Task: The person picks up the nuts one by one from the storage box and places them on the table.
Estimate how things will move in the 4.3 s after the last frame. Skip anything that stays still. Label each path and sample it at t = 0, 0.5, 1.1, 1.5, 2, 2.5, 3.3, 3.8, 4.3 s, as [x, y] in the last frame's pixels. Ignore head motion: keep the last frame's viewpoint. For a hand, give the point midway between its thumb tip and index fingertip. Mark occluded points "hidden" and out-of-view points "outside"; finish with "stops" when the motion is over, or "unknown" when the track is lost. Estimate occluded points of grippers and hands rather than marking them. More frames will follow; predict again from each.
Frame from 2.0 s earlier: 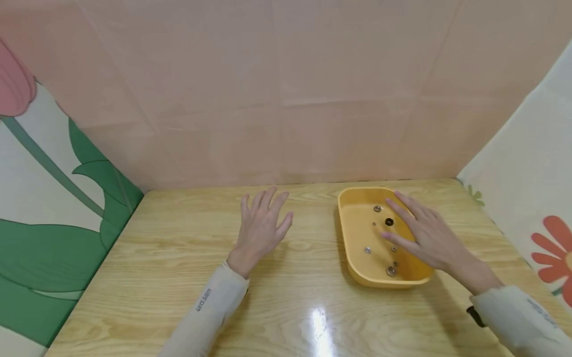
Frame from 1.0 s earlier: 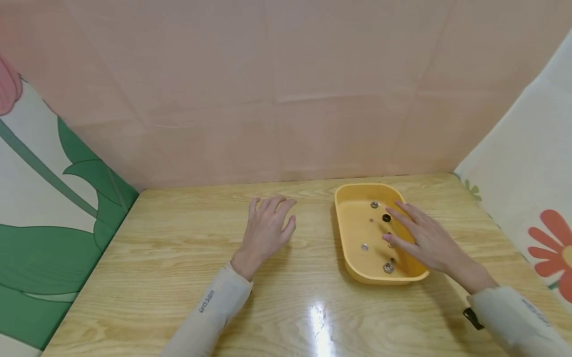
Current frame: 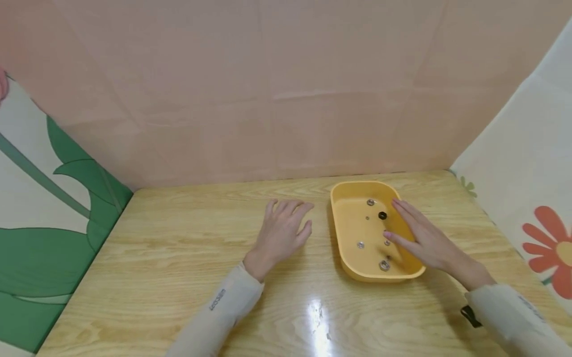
left hand: [322, 213] [336, 217] [355, 223] [364, 228] [372, 232] [372, 230] [372, 236] stops

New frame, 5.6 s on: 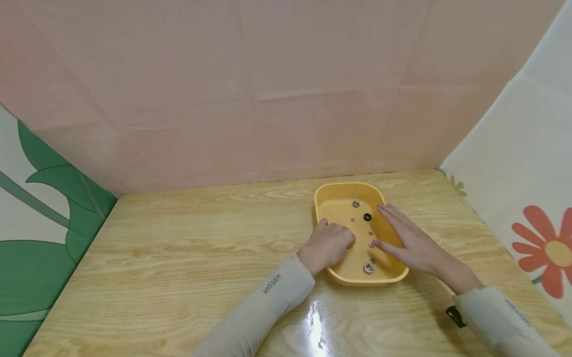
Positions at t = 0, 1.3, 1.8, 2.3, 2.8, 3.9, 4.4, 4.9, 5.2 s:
small silver nut: hidden hidden [352, 238] [353, 235] [345, 231] [314, 226] [298, 227] [282, 226] [273, 227]
left hand: [359, 250] [363, 245] [365, 241] [368, 237] [360, 233] [326, 227] [310, 227] [294, 227] [285, 227]

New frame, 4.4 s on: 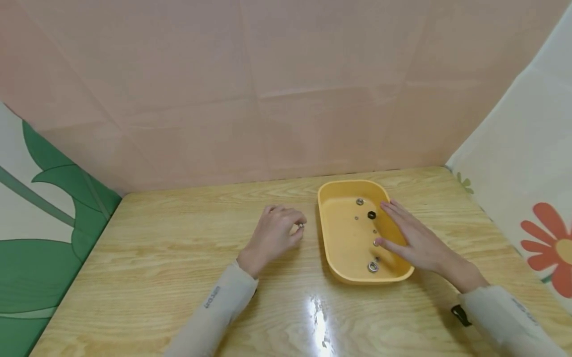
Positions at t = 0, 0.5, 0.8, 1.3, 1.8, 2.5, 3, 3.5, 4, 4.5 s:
small silver nut: [301, 226] [285, 225] [276, 226] [262, 224] [249, 224] [240, 225] [235, 224] stops
left hand: [314, 226] [298, 226] [289, 226] [276, 225] [263, 225] [253, 227] [249, 226] [245, 225] [243, 229] [241, 231]

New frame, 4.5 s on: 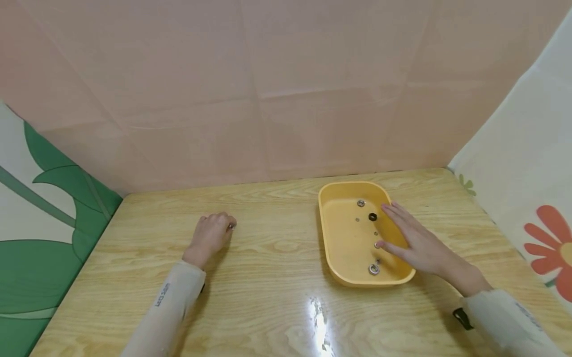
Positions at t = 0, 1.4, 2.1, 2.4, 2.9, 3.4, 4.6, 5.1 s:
left hand: [241, 232] [269, 215] [293, 214] [305, 216] [326, 224] [346, 233] [374, 252] [382, 259]

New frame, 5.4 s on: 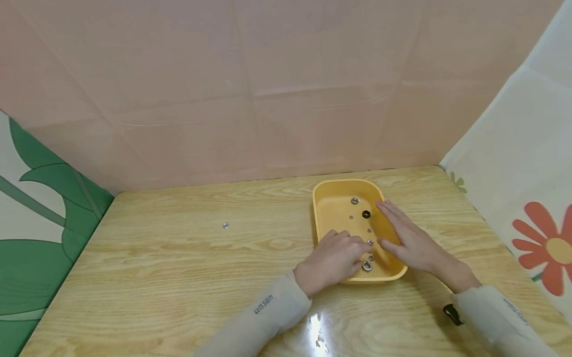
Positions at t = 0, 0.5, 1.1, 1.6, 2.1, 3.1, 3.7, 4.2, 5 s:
large silver nut: [367, 266] [367, 266] [367, 266] [368, 266] [367, 263] [363, 252] [353, 246] [342, 243] [327, 237]
left hand: [379, 259] [382, 265] [385, 267] [381, 269] [380, 265] [378, 255] [368, 249] [356, 245] [342, 238]

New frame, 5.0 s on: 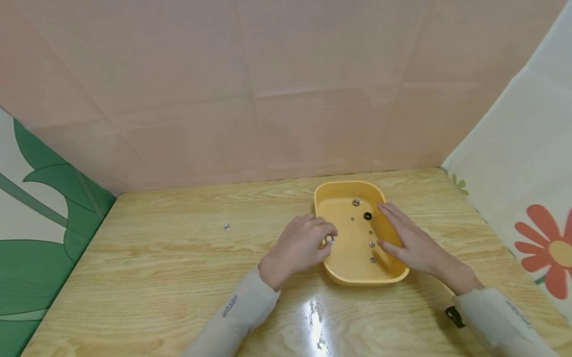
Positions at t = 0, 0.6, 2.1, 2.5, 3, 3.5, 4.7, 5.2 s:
large silver nut: [328, 238] [318, 234] [285, 231] [281, 230] [272, 229] [262, 227] [245, 226] [238, 226]
left hand: [343, 240] [332, 235] [298, 233] [294, 231] [285, 230] [276, 228] [259, 229] [252, 228]

